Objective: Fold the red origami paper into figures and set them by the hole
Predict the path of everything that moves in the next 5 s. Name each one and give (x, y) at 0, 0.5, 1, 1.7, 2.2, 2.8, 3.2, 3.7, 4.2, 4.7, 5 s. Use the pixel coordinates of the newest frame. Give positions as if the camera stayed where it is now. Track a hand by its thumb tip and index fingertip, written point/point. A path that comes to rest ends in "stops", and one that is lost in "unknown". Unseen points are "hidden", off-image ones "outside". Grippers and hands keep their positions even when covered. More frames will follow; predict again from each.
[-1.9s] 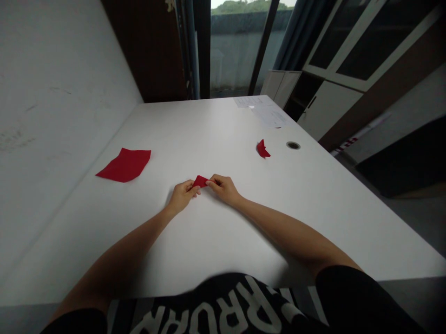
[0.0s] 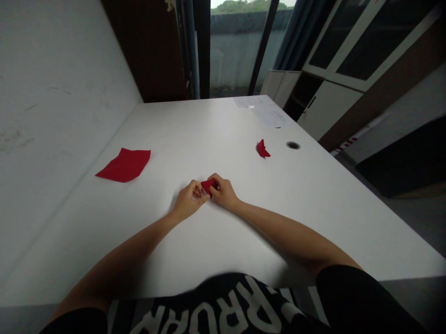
small red origami boat: (207, 186) (203, 186) (203, 186) (201, 187) (201, 189) (202, 190) (203, 195) (200, 187) stops
left hand: (208, 196)/(201, 192) (202, 188)/(199, 184) (198, 188)/(201, 184) (197, 187)/(200, 181) (198, 187)/(200, 186) (200, 188)/(201, 190) (197, 191)/(199, 194) (191, 182)/(192, 184) (188, 181)/(189, 181) (193, 182)/(194, 182) (192, 182)/(195, 182)
right hand: (210, 187)/(208, 185) (208, 188)/(208, 183) (209, 185)/(207, 182) (205, 187)/(204, 186) (204, 190)/(204, 190) (204, 188)/(203, 191) (206, 191)/(206, 194) (211, 182)/(211, 184) (213, 182)/(213, 183) (210, 187)/(209, 187) (210, 188)/(208, 188)

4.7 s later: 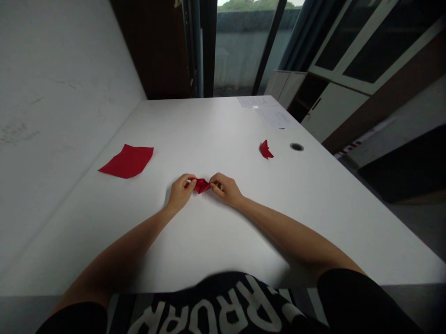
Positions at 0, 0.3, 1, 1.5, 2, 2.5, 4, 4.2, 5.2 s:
left hand: (195, 180)/(196, 180) (195, 180)/(197, 180) (193, 181)/(198, 180) (194, 183)/(198, 183) (195, 184)/(196, 184) (191, 181)/(191, 181) (204, 191)/(204, 190) (201, 190)/(199, 192) (196, 187)/(191, 189)
right hand: (212, 186)/(211, 185) (212, 187)/(210, 186) (212, 189)/(210, 187) (211, 191)/(210, 188) (206, 193)/(202, 188) (209, 190)/(210, 190) (207, 190)/(208, 191) (208, 189)/(209, 190) (218, 188)/(221, 188)

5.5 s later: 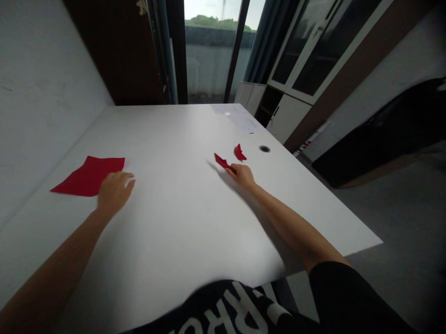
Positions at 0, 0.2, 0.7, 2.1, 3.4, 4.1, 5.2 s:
small red origami boat: (223, 162) (240, 156) stops
red origami paper sheet: (91, 175) (90, 174) (162, 174) (192, 175) (192, 177) (183, 181) (186, 178)
left hand: (136, 181)/(134, 177) (109, 188)/(93, 176) (165, 195)/(161, 181) unknown
right hand: (227, 170)/(232, 174) (243, 162)/(247, 164) (227, 172)/(227, 168) (216, 176)/(221, 183) (211, 179)/(214, 177) (205, 198)/(196, 189) (204, 194)/(201, 192)

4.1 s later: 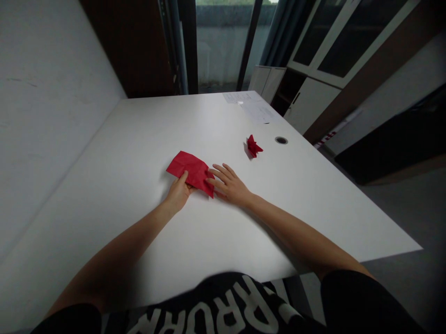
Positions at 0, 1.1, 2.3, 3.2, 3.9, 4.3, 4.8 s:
red origami paper sheet: (193, 173) (196, 170) (201, 174) (207, 176) (210, 182) (210, 183) (212, 185)
left hand: (188, 170)/(194, 168) (193, 173)/(199, 170) (188, 170)/(193, 168) (203, 181)/(205, 175) (203, 182)/(206, 180) (205, 182)/(208, 180) (208, 182)/(210, 181)
right hand: (216, 191)/(206, 181) (214, 186)/(211, 184) (215, 183)/(218, 186) (215, 183)/(220, 187) (218, 182)/(216, 185) stops

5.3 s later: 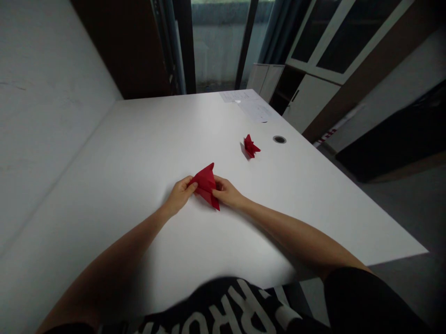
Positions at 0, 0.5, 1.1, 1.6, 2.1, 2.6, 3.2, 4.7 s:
red origami paper sheet: (206, 186) (209, 189) (206, 195) (204, 192) (203, 188) stops
left hand: (199, 184)/(200, 186) (199, 185)/(200, 176) (200, 192)/(202, 176) (194, 194)/(202, 181) (196, 191)/(197, 183) (195, 193)/(199, 183) (196, 193)/(200, 180) (195, 185)/(193, 184)
right hand: (207, 192)/(203, 184) (210, 184)/(211, 182) (213, 187)/(213, 185) (218, 187)/(209, 180) (218, 184)/(209, 182) (214, 183)/(212, 181) (215, 184)/(210, 180) (215, 181)/(218, 185)

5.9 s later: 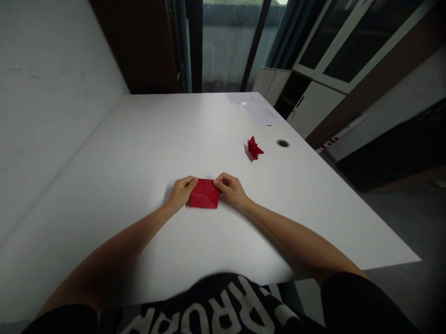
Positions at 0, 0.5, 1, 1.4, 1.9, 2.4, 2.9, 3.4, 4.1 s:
red origami paper sheet: (204, 194) (207, 192) (207, 183) (210, 176) (208, 183) (204, 178) (207, 179) (208, 176) (205, 173)
left hand: (199, 179)/(200, 186) (197, 179)/(198, 187) (193, 175)/(194, 181) (197, 178)/(197, 180) (201, 189)/(205, 179) (199, 183)/(202, 181) (200, 182)/(199, 177) (201, 185)/(201, 173) (201, 182)/(201, 177)
right hand: (214, 182)/(218, 186) (218, 177)/(220, 184) (222, 175)/(221, 180) (212, 188)/(211, 182) (218, 184)/(211, 180) (214, 182)/(212, 179) (220, 178)/(215, 178) (222, 176)/(219, 174) (222, 176)/(221, 176)

